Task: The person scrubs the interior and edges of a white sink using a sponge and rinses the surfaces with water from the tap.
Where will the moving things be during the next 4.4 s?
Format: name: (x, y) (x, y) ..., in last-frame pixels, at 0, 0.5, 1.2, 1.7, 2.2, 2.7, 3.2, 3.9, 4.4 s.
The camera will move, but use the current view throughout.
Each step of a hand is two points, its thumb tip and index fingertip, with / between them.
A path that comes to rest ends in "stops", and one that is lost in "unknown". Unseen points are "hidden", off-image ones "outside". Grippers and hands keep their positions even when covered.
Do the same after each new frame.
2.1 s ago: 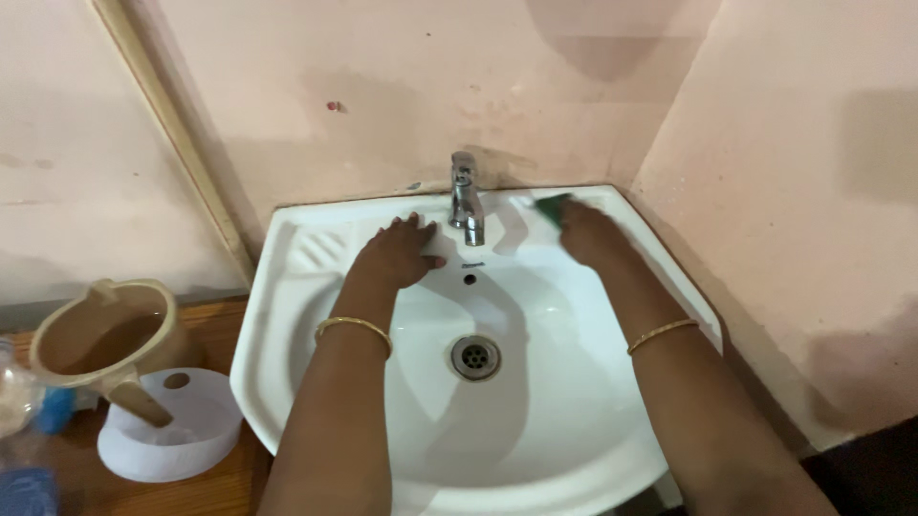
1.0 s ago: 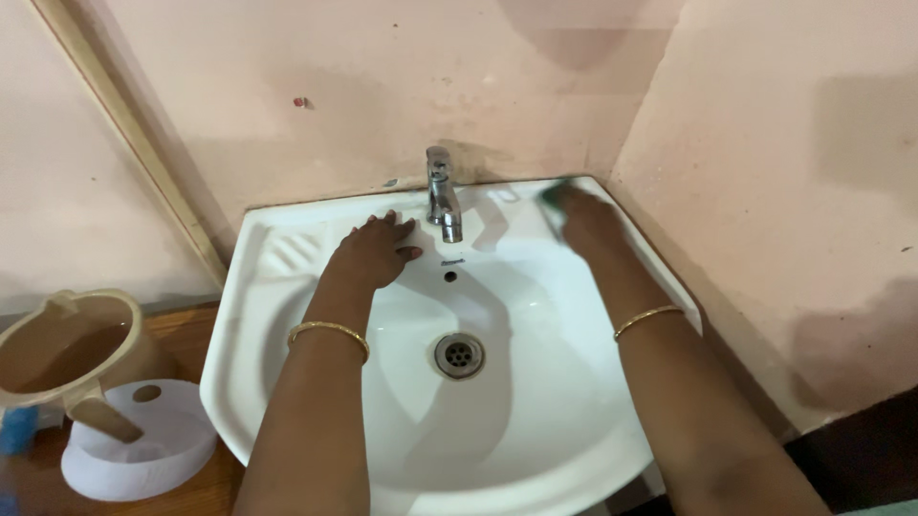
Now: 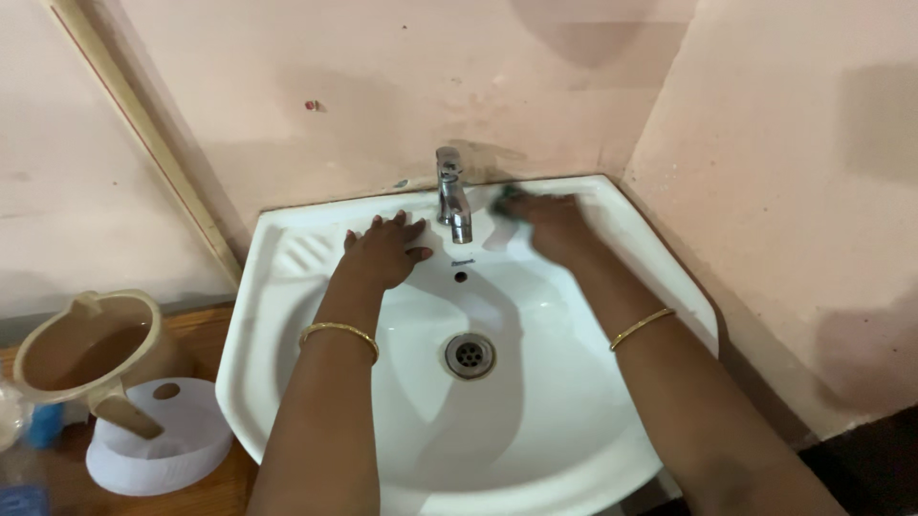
green scouring sponge: (509, 202) (486, 206) (572, 192) (558, 193) (545, 194) (539, 189) (506, 210) (575, 208) (544, 199)
right hand: (538, 230)/(516, 214) (524, 232)/(487, 217) (586, 214)/(571, 200) (566, 216)/(554, 204) (563, 216)/(537, 194) (560, 221)/(531, 197) (522, 224)/(502, 206) (555, 225)/(542, 205) (561, 217)/(538, 187)

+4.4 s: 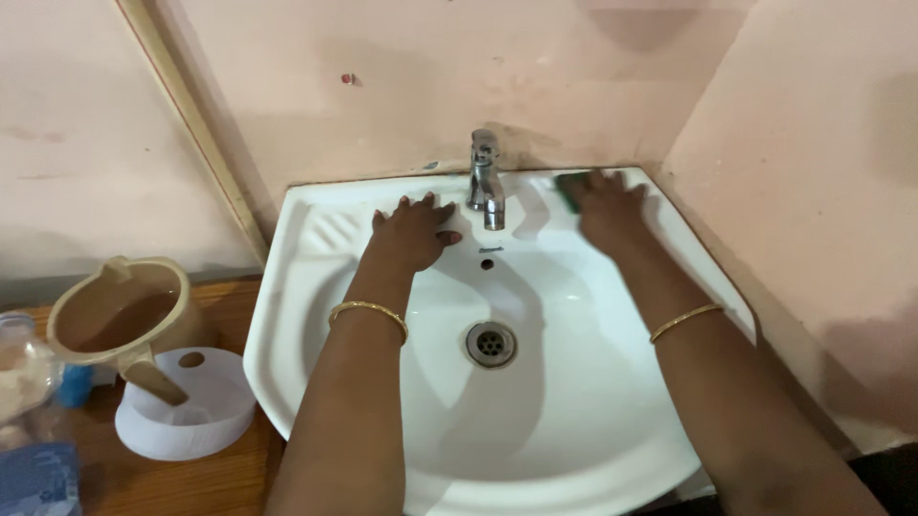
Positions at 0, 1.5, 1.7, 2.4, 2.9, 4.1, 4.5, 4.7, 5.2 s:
green scouring sponge: (574, 189) (603, 259) (443, 366) (296, 323) (319, 213) (309, 183) (290, 238) (256, 325) (282, 260)
left hand: (459, 238)/(452, 206) (286, 380)/(225, 335) (272, 381)/(239, 335) (259, 408)/(245, 346) (274, 400)/(249, 341) (280, 396)/(207, 342) (272, 397)/(195, 346) (265, 400)/(181, 351) (267, 405)/(237, 338)
right hand: (591, 209)/(568, 177) (615, 277)/(612, 265) (473, 383)/(470, 358) (332, 340)/(285, 326) (328, 216)/(303, 195) (326, 204)/(303, 199) (324, 260)/(278, 256) (299, 360)/(236, 348) (335, 286)/(262, 269)

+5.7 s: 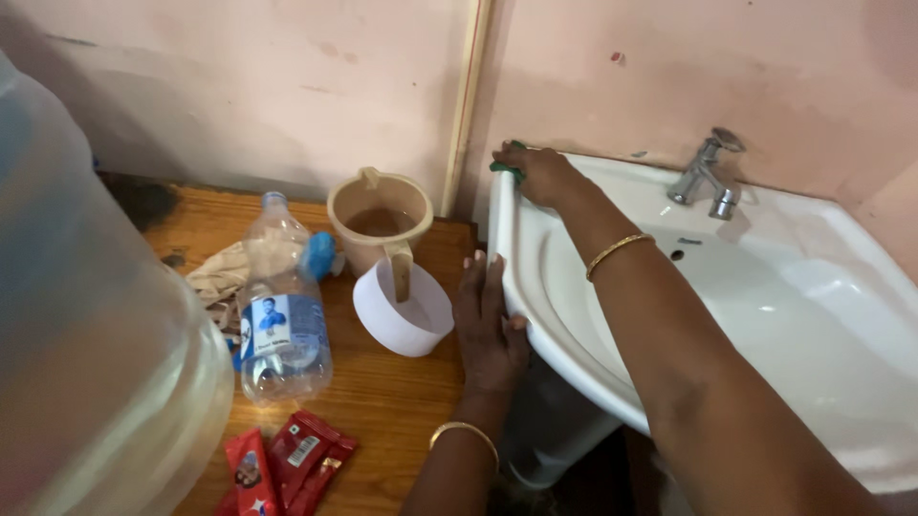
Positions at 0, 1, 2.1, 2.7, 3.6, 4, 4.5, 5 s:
green scouring sponge: (508, 161) (654, 399) (604, 374) (584, 372) (517, 313) (544, 337) (610, 402) (556, 358)
left hand: (519, 312)/(496, 257) (500, 303)/(471, 256) (518, 315)/(495, 261) (552, 335)/(565, 297) (513, 337)/(473, 277) (516, 320)/(487, 269) (522, 332)/(505, 274) (534, 338)/(545, 313)
right hand: (525, 178)/(493, 155) (702, 440)/(654, 390) (586, 413)/(602, 363) (592, 394)/(591, 350) (517, 351)/(517, 299) (574, 399)/(547, 333) (656, 456)/(608, 388) (582, 411)/(559, 354)

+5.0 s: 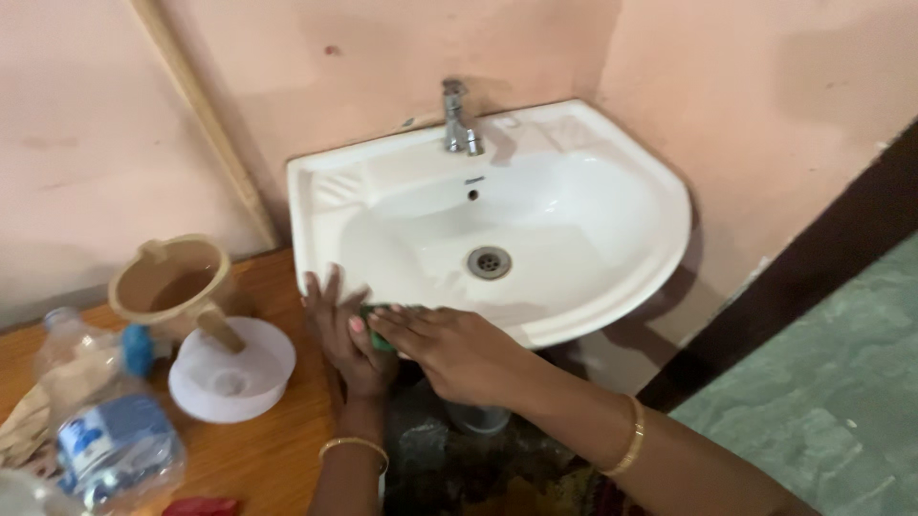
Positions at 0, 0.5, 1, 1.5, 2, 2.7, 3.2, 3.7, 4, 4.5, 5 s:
green scouring sponge: (380, 325) (521, 318) (650, 256) (521, 320) (662, 197) (541, 315) (645, 230) (503, 324) (432, 328) (383, 310) (497, 331)
left hand: (351, 319)/(366, 291) (490, 315)/(477, 324) (485, 318)/(473, 324) (485, 320)/(474, 325) (480, 323)/(470, 323) (484, 322)/(470, 330) (485, 329)/(470, 337) (434, 323)/(414, 278) (383, 316)/(326, 287) (360, 323)/(310, 294) (358, 319)/(306, 292)
right hand: (421, 356)/(381, 322) (523, 350)/(500, 321) (639, 289)/(642, 264) (503, 363)/(501, 336) (668, 206)/(657, 205) (532, 346)/(522, 326) (646, 240)/(635, 245) (502, 342)/(498, 312) (450, 350)/(432, 311) (416, 345)/(384, 306) (520, 352)/(477, 325)

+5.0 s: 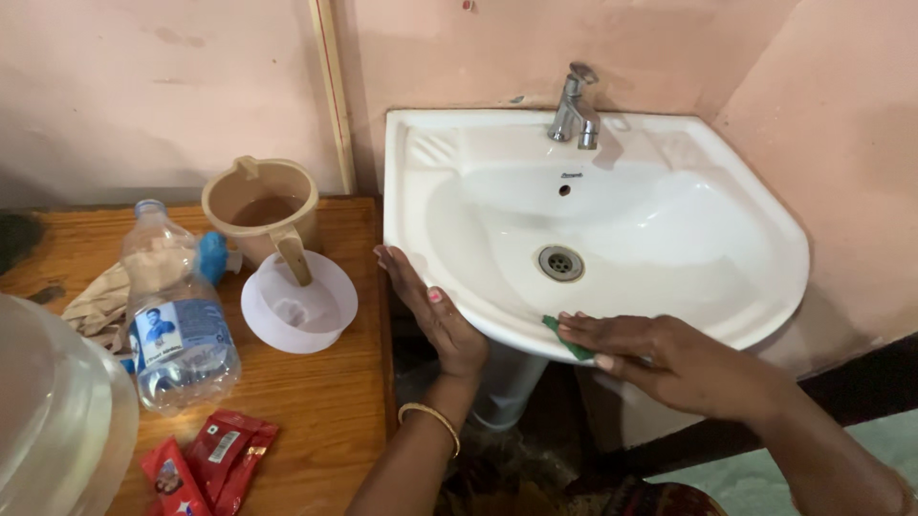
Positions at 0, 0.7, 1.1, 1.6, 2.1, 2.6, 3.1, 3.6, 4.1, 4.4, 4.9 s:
green scouring sponge: (571, 337) (431, 260) (422, 239) (432, 185) (497, 310) (443, 229) (454, 271) (449, 252) (444, 221) (453, 244) (488, 247)
left hand: (438, 288)/(390, 247) (441, 291)/(395, 249) (445, 291)/(399, 249) (455, 295)/(404, 246) (432, 255)/(419, 215) (425, 262)/(443, 285) (430, 260)/(447, 280) stops
right hand: (592, 365)/(550, 326) (457, 288)/(426, 253) (454, 269)/(415, 238) (434, 209)/(408, 183) (526, 328)/(476, 304) (450, 259)/(436, 219) (453, 262)/(452, 253) (470, 256)/(439, 242) (465, 252)/(430, 231) (480, 259)/(448, 242) (503, 265)/(467, 245)

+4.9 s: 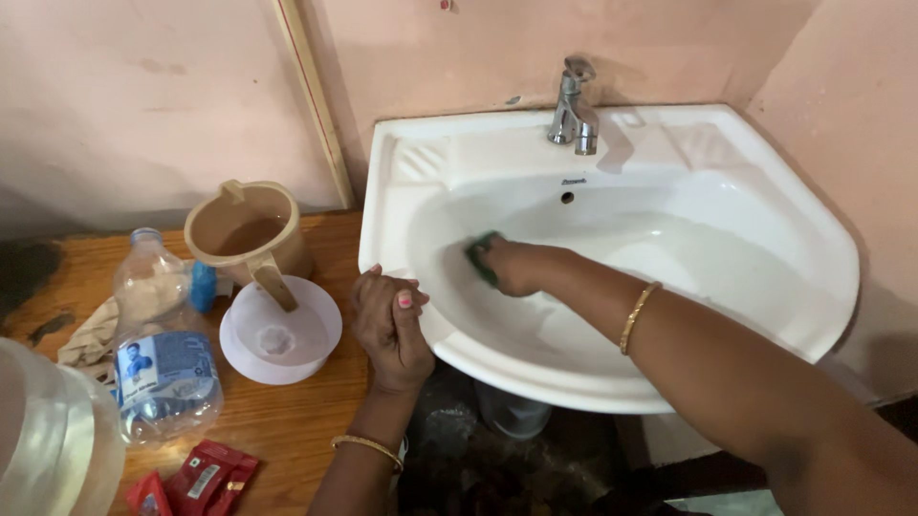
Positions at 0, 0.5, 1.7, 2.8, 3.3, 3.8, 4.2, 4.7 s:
green scouring sponge: (485, 257) (526, 306) (528, 313) (490, 243) (513, 208) (510, 192) (507, 181) (505, 222)
right hand: (500, 276)/(463, 256) (515, 297)/(505, 298) (510, 304)/(503, 299) (509, 265)/(491, 238) (526, 244)/(523, 240) (534, 227)/(523, 219) (530, 215)/(518, 204) (520, 229)/(510, 223)

